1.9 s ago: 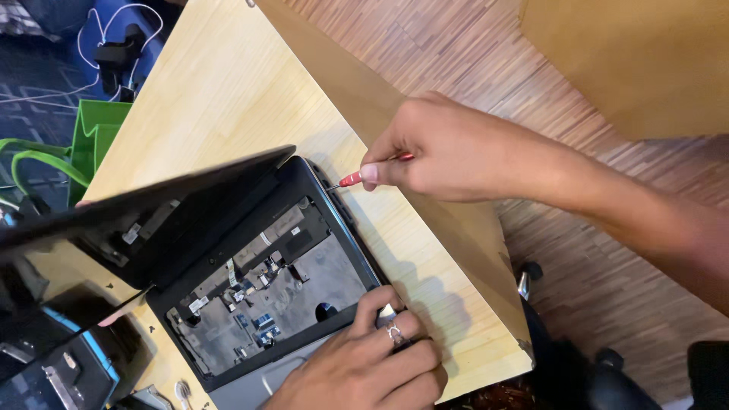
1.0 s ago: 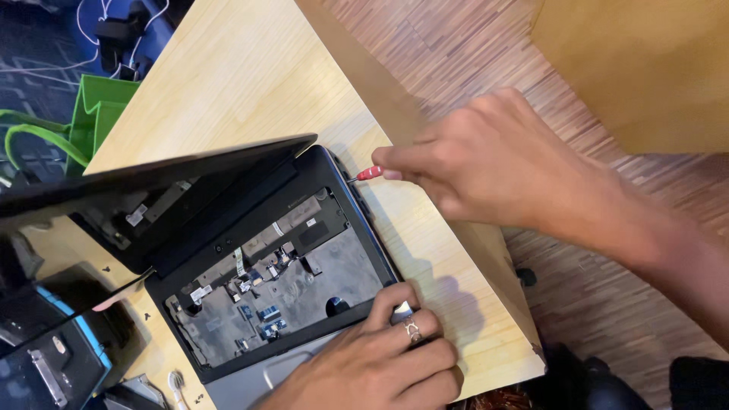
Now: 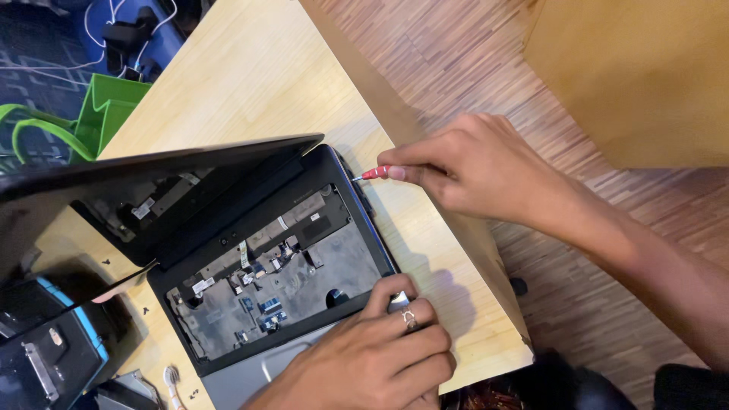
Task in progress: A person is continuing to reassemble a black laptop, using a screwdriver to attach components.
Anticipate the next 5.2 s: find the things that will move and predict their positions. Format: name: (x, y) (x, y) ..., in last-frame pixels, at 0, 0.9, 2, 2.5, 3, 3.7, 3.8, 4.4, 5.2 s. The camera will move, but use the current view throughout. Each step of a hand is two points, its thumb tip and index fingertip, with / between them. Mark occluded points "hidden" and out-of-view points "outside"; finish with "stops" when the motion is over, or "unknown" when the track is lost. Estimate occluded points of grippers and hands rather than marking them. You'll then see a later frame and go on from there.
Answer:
black laptop: (273, 279) (261, 307) (275, 289) (273, 291) (272, 297) (250, 333) (253, 327) (276, 295) (208, 404)
small red screwdriver: (378, 173) (546, 247) (467, 313) (460, 306) (438, 354) (499, 296) (500, 336) (436, 295) (362, 362)
left hand: (445, 364)/(430, 375) (432, 374)/(424, 369) (301, 406)/(261, 371) outside/(258, 376) outside outside outside outside outside
right hand: (396, 172)/(382, 164) (554, 271)/(562, 283) (429, 358)/(432, 290) (427, 358)/(441, 311) (401, 381)/(411, 339) (465, 288)/(475, 303) (462, 320)/(453, 322) (404, 307)/(433, 307) unknown

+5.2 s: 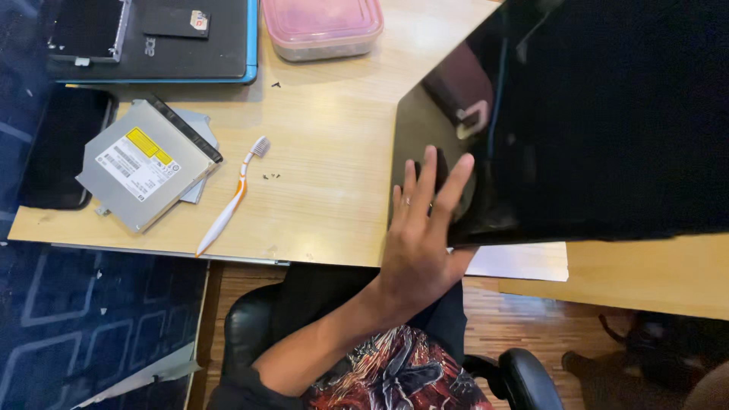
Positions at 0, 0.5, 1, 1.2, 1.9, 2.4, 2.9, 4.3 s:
black laptop: (569, 131) (343, 103) (446, 166) (463, 192) (446, 189) (438, 192) stops
small red screwdriver: (565, 198) (563, 186) (567, 268) (604, 278) (593, 224) (569, 262) (583, 265) (409, 98)
left hand: (484, 231)/(462, 166) (402, 211)/(380, 185) (476, 236)/(455, 212) (493, 263)/(463, 236) (474, 256)/(476, 278) (492, 279)/(521, 305) (527, 281)/(525, 247) (398, 104)/(402, 92)

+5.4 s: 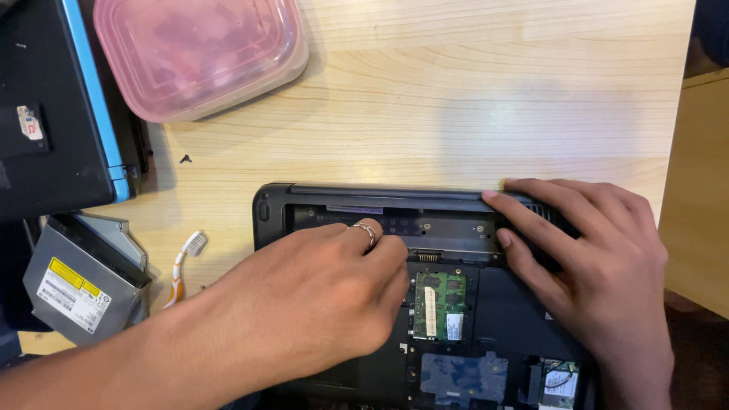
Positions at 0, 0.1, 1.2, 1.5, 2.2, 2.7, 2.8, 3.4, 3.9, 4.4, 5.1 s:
left hand: (378, 275)/(365, 293) (385, 299)/(374, 310) (402, 280)/(445, 245) (413, 257)/(442, 236) (411, 273)/(439, 251) (380, 309)/(449, 272) (385, 289)/(437, 245) (351, 285)/(417, 284) (359, 272)/(426, 264) (378, 251)/(387, 271) (407, 254)/(411, 260)

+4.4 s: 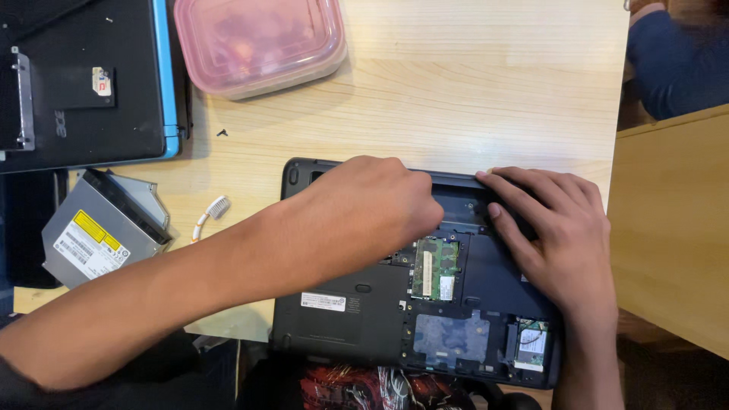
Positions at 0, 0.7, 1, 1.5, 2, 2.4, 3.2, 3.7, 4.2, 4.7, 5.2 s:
small red screwdriver: hidden hidden hidden (372, 207) (339, 187) (333, 187) (330, 188) (341, 186) (350, 178) stops
left hand: (388, 212)/(395, 228) (412, 215)/(416, 220) (389, 218)/(394, 233) (372, 208)/(364, 204) (336, 194)/(344, 184) (331, 195)/(337, 184) (329, 193)/(334, 186) (335, 195)/(341, 183) (338, 190)/(344, 177) stops
right hand: (491, 204)/(480, 177) (489, 204)/(478, 175) (490, 205)/(479, 175) (471, 218)/(473, 209) (419, 215)/(433, 219) (425, 216)/(444, 209) (436, 209)/(439, 213) (428, 219)/(422, 215) (438, 215)/(423, 204) (441, 236)/(423, 218) (426, 239)/(429, 222)

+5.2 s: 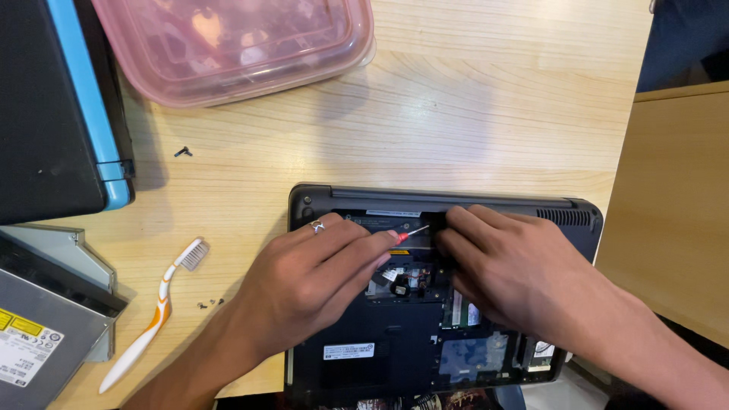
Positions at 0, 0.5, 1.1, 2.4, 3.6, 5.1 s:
small red screwdriver: (399, 238) (397, 238) (396, 239) (395, 241) (397, 242) (532, 261)
left hand: (385, 253)/(397, 236) (383, 255)/(394, 238) (381, 254)/(393, 238) (379, 256)/(392, 240) (376, 259)/(391, 241) (537, 267)/(503, 263)
right hand: (453, 272)/(457, 255) (448, 267)/(467, 260) (466, 281)/(449, 261) (461, 258)/(451, 253) (492, 127)/(493, 118) (559, 170)/(540, 181)

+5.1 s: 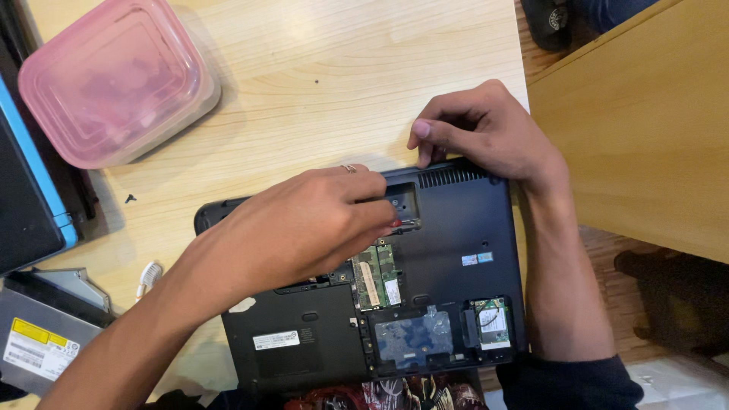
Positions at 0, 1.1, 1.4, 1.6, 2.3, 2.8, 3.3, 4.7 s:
left hand: (392, 228)/(368, 232) (416, 251)/(451, 262) (418, 213)/(446, 213) (416, 242)/(430, 211) (387, 279)/(439, 250) (409, 242)/(444, 234) (411, 233)/(442, 217) (448, 235)/(467, 215)
right hand: (413, 130)/(414, 146) (413, 127)/(411, 140) (416, 124)/(414, 139) (418, 126)/(409, 131) (413, 128)/(415, 136) (414, 126)/(417, 135) (434, 93)/(422, 105) (428, 79)/(418, 94)

